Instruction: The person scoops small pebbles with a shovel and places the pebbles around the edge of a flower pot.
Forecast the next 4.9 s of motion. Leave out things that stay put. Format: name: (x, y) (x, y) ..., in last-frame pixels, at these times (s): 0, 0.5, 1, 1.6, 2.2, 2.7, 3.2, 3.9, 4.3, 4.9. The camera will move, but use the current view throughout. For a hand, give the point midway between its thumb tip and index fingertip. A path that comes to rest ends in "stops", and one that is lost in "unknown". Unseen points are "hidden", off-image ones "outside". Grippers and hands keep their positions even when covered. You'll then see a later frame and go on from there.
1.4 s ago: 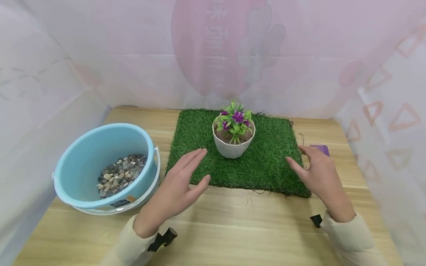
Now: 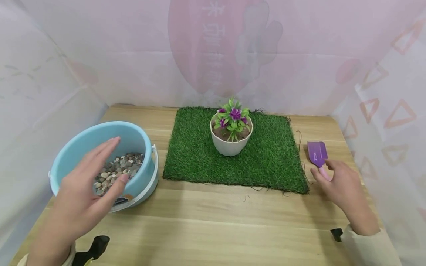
left hand: (119, 157) (88, 148) (68, 145) (68, 143) (70, 141) (67, 141) (67, 142) (64, 143) (64, 143) (66, 148)
right hand: (311, 164) (318, 167) (321, 169) (320, 179) (316, 181) (323, 176) (325, 170) (327, 168) stops

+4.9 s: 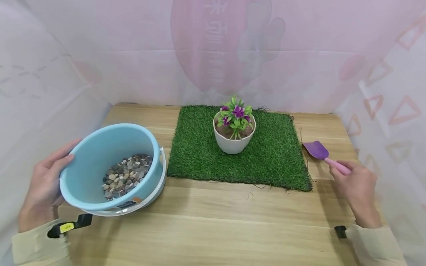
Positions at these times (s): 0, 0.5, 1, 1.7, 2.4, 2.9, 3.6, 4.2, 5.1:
light blue plastic bucket: (112, 170) (118, 177) (125, 184) (140, 193) (154, 197) (165, 198) (183, 198) (193, 198) (196, 199)
left hand: (73, 146) (79, 152) (87, 157) (103, 160) (119, 161) (131, 160) (148, 158) (157, 158) (158, 159)

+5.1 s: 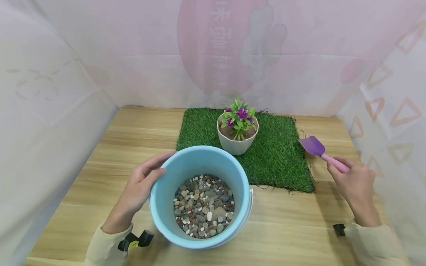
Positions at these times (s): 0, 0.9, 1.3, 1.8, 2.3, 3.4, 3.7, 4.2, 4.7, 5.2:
purple shovel with pink handle: (322, 155) (324, 154) (322, 153) (317, 150) (311, 149) (293, 150) (286, 154) (272, 157) (257, 162) (243, 167)
right hand: (326, 160) (329, 159) (327, 159) (323, 157) (319, 156) (306, 158) (299, 160) (284, 162) (269, 167) (251, 170)

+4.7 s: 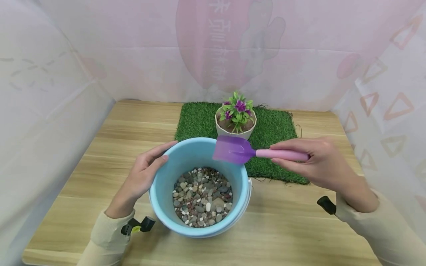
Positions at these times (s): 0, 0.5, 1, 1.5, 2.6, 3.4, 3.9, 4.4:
purple shovel with pink handle: (256, 153) (242, 158) (232, 162) (224, 165) (217, 172) (206, 176) (201, 181) (199, 184)
scoopful of small pebbles: hidden hidden hidden hidden hidden hidden (183, 186) (175, 189)
right hand: (268, 158) (250, 161) (236, 165) (225, 170) (217, 174) (204, 181) (195, 183) (197, 186)

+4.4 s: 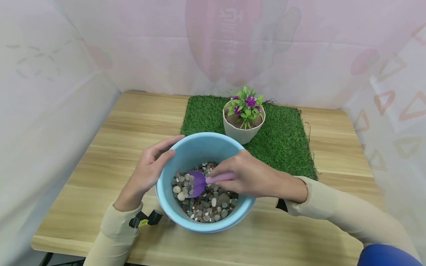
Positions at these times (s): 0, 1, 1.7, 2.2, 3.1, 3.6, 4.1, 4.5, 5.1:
purple shovel with pink handle: (206, 180) (215, 176) (225, 172) (241, 162) (265, 154) (277, 150) (286, 150) (291, 150) (292, 150)
scoopful of small pebbles: (183, 185) (181, 178) (193, 171) (207, 158) (231, 144) (243, 139) (255, 139) (263, 137) (267, 138)
right hand: (205, 182) (222, 177) (234, 175) (250, 166) (276, 158) (289, 155) (297, 156) stops

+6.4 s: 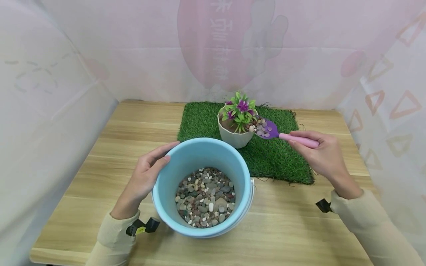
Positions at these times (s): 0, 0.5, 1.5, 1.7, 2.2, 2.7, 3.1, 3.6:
purple shovel with pink handle: (280, 135) (273, 127) (270, 116) (272, 115) (277, 116) (289, 119) (293, 120) (287, 125)
right hand: (283, 139) (272, 129) (267, 116) (269, 116) (275, 117) (289, 120) (294, 123) (296, 129)

